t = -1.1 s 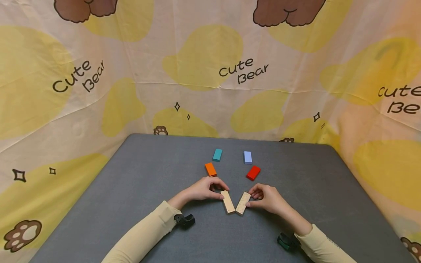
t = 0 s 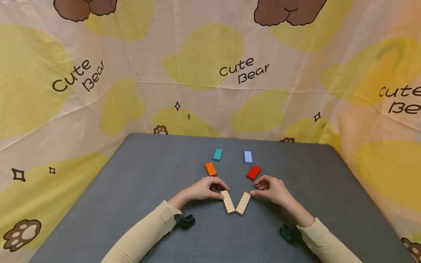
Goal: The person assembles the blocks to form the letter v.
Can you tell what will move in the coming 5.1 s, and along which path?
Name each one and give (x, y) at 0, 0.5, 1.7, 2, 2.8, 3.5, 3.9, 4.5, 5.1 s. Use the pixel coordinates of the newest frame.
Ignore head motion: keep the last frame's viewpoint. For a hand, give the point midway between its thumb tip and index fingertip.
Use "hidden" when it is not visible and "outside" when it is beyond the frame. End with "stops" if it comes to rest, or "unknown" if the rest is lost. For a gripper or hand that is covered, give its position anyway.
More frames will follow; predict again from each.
right hand: (252, 190) (255, 182) (255, 173) (255, 173) (254, 175) (255, 175) (256, 176) (256, 178) (256, 180)

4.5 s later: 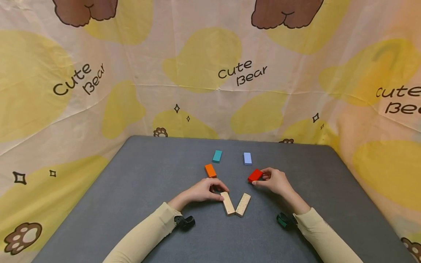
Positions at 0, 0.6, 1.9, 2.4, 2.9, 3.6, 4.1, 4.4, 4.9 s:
red block: (255, 176) (255, 178) (253, 184) (252, 186) stops
right hand: (255, 179) (256, 181) (253, 187) (252, 189) stops

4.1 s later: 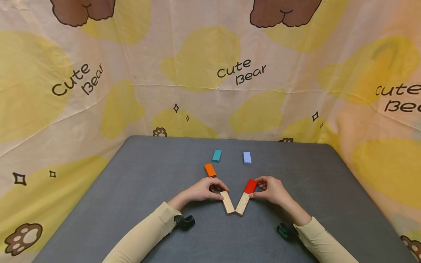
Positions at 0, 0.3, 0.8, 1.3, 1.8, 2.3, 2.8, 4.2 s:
right hand: (250, 189) (250, 189) (250, 189) (252, 182) (252, 171) (250, 163) (249, 158) (247, 159)

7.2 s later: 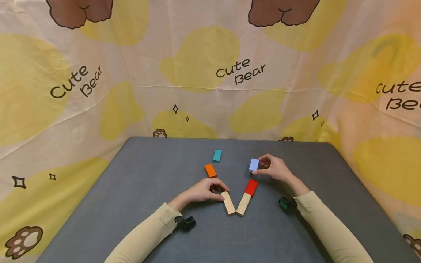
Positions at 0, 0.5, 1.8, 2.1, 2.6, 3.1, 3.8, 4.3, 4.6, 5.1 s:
light blue block: (254, 165) (256, 167) (260, 172) (259, 173) stops
right hand: (254, 167) (257, 170) (261, 173) (260, 175) stops

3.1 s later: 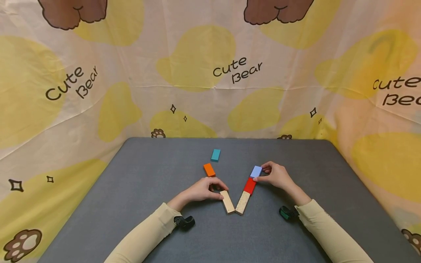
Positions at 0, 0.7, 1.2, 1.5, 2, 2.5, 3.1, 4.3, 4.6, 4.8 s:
left hand: (223, 195) (223, 195) (223, 195) (222, 194) (223, 195) (222, 195) (222, 191) (207, 170) stops

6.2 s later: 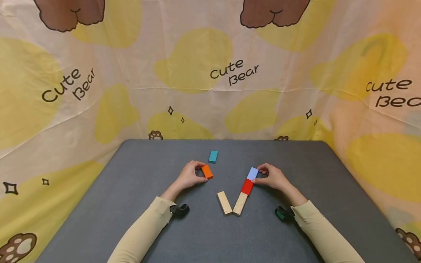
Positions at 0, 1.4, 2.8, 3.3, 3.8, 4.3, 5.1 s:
orange block: (207, 172) (210, 172) (215, 179) (216, 181) stops
left hand: (204, 173) (208, 174) (212, 180) (213, 182) (214, 184) stops

